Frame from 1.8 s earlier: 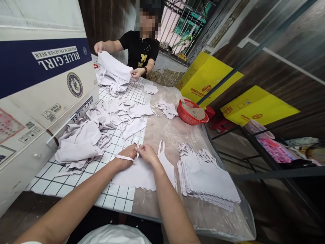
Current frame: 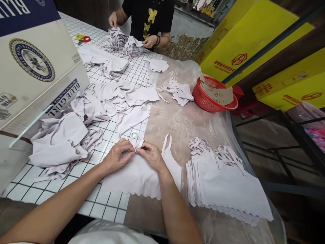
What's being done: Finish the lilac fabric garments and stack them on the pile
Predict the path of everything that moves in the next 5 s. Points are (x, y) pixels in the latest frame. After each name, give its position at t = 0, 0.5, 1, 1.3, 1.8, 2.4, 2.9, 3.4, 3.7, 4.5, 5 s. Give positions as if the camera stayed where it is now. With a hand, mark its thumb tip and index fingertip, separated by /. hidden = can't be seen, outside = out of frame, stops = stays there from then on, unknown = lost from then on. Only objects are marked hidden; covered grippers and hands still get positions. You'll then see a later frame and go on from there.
left hand: (134, 151)/(134, 155) (132, 151)/(132, 153) (131, 153)/(132, 157) (135, 160)/(132, 156) (132, 161)/(131, 160) stops
right hand: (136, 149)/(135, 149) (136, 148)/(132, 142) (132, 153)/(134, 154) (138, 152)/(137, 155) (137, 156)/(135, 159) (137, 163)/(137, 166) (140, 167)/(139, 170) (138, 161)/(139, 162) (135, 160)/(136, 162) stops

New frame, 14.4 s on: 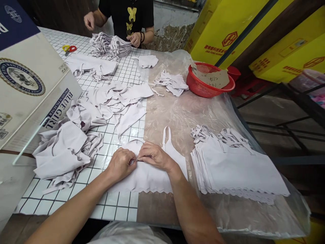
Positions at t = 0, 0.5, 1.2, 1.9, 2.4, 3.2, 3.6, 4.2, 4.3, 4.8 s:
lilac scalloped camisole: (147, 177) (146, 177) (147, 177) (140, 193) (141, 194) (174, 242) hidden outside outside outside
left hand: (132, 159)/(134, 163) (132, 159)/(133, 163) (132, 160)/(134, 162) (135, 160)/(132, 165) (133, 164)/(126, 165) (117, 170)/(108, 176) unknown
right hand: (136, 159)/(138, 160) (137, 159)/(138, 161) (138, 159)/(141, 163) (139, 149)/(141, 146) (119, 126)/(127, 126) (182, 177)/(185, 175) (200, 185)/(203, 186) (302, 84)/(294, 84) (293, 94)/(282, 95) (299, 135)/(294, 135)

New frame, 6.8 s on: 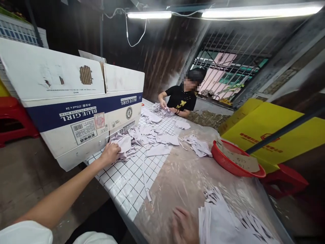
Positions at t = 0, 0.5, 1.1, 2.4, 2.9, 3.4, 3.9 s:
lilac camisole with loose straps: (122, 144) (177, 148) (163, 182) (175, 192) (173, 209) (174, 186) (181, 190)
left hand: (118, 152)/(120, 152) (187, 129)/(183, 133) (155, 157)/(157, 158) (167, 196)/(165, 186) (152, 222)/(155, 226) (155, 171)/(152, 178) (166, 183)/(162, 184)
right hand: (174, 219)/(171, 212) (163, 180)/(167, 172) (187, 194)/(190, 189) (174, 185)/(173, 185) (187, 183)/(185, 185) (187, 188)/(188, 186) (177, 189)/(172, 189)

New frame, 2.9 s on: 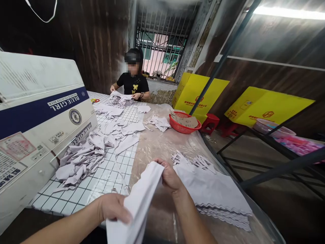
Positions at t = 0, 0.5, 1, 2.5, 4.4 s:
lilac camisole with loose straps: (138, 202) (135, 179) (136, 178) (140, 191) (136, 162)
left hand: (129, 221)/(136, 219) (122, 169)/(124, 176) (136, 172)/(135, 175) (150, 174)/(143, 176) (105, 146)/(98, 142)
right hand: (152, 163)/(152, 164) (156, 165)/(157, 162) (146, 173)/(144, 174) (144, 180)/(142, 178) (175, 166)/(177, 169)

